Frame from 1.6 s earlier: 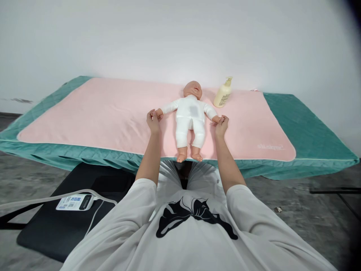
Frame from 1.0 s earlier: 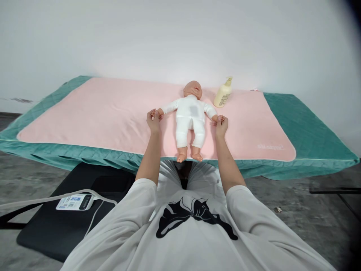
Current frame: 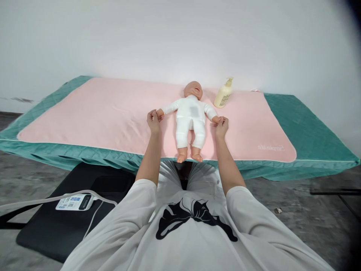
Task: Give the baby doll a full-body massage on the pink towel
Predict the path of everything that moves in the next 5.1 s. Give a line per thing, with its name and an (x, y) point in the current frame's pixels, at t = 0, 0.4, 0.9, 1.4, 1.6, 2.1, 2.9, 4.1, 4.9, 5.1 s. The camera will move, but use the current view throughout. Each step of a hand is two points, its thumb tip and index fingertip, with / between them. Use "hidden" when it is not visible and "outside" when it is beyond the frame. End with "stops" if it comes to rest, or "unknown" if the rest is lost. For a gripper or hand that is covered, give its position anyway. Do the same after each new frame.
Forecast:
left hand: (154, 110)/(155, 111) (154, 110)/(155, 111) (154, 110)/(155, 111) (157, 111)/(154, 111) (157, 111)/(152, 111) (158, 113)/(151, 111) (157, 120)/(148, 116) (187, 158)/(177, 152) (180, 154)/(172, 148) (181, 150)/(172, 145)
right hand: (223, 117)/(220, 118) (222, 117)/(220, 118) (222, 118)/(220, 119) (220, 118)/(223, 118) (220, 118)/(224, 118) (220, 123)/(229, 121) (218, 119)/(225, 117) (221, 120)/(225, 117) (223, 109)/(231, 104) (217, 106)/(224, 99)

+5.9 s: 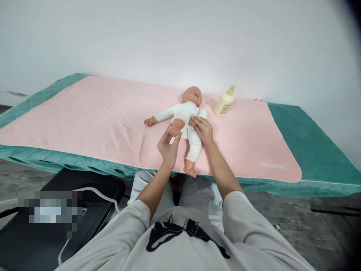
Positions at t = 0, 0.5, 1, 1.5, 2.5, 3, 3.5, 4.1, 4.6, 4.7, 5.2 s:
left hand: (181, 133)/(173, 125) (181, 133)/(174, 128) (167, 159)/(156, 149) (168, 171)/(161, 162) (177, 148)/(167, 135) (184, 133)/(177, 121) (184, 135)/(178, 122) (177, 161)/(169, 148) (169, 171)/(162, 161) stops
right hand: (195, 124)/(191, 119) (196, 123)/(194, 118) (221, 120)/(229, 116) (227, 124)/(235, 125) (205, 124)/(207, 115) (196, 126)/(194, 119) (196, 126)/(194, 120) (216, 121)/(225, 116) (225, 125)/(232, 124) stops

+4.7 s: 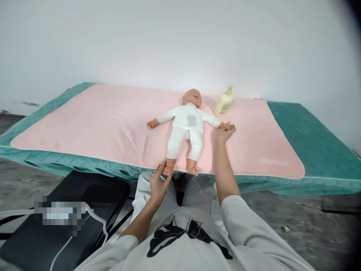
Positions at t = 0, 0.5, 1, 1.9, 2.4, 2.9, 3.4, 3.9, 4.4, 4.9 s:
left hand: (171, 171)/(165, 161) (172, 170)/(165, 161) (175, 162)/(168, 152) (180, 142)/(172, 131) (177, 151)/(169, 142) (173, 161)/(164, 151) (170, 169)/(163, 160) (170, 170)/(163, 161) (171, 166)/(163, 157) (174, 153)/(165, 143)
right hand: (225, 124)/(233, 123) (225, 123)/(233, 121) (214, 122)/(220, 115) (202, 125)/(200, 119) (208, 123)/(211, 117) (220, 122)/(228, 118) (224, 125)/(231, 123) (224, 125)/(229, 123) (215, 122)/(222, 115) (204, 125)/(202, 119)

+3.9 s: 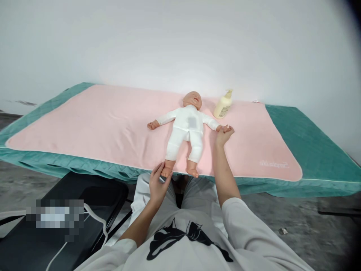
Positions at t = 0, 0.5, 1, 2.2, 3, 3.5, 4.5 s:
left hand: (170, 172)/(163, 163) (171, 168)/(164, 159) (175, 155)/(166, 145) (175, 155)/(166, 144) (170, 168)/(162, 158) (170, 171)/(163, 161) (180, 141)/(170, 129)
right hand: (224, 128)/(229, 125) (215, 124)/(222, 117) (204, 127)/(203, 121) (208, 125)/(209, 120) (224, 126)/(228, 126) (224, 125)/(228, 126) (202, 128)/(200, 123)

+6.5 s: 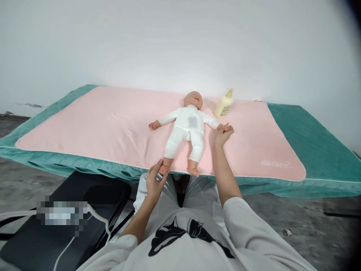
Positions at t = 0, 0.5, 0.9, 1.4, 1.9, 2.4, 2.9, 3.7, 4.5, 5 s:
left hand: (168, 170)/(162, 161) (174, 157)/(165, 146) (181, 144)/(172, 132) (183, 141)/(175, 130) (179, 156)/(171, 145) (172, 169)/(166, 160) (171, 171)/(165, 161) (182, 149)/(174, 138) (184, 149)/(176, 137) (179, 161)/(171, 150)
right hand: (224, 126)/(229, 125) (214, 125)/(220, 119) (201, 129)/(198, 124) (202, 129)/(201, 123) (217, 124)/(223, 120) (223, 125)/(227, 125) (224, 126)/(228, 126) (203, 129)/(201, 123) (207, 128)/(209, 120) (223, 129)/(230, 126)

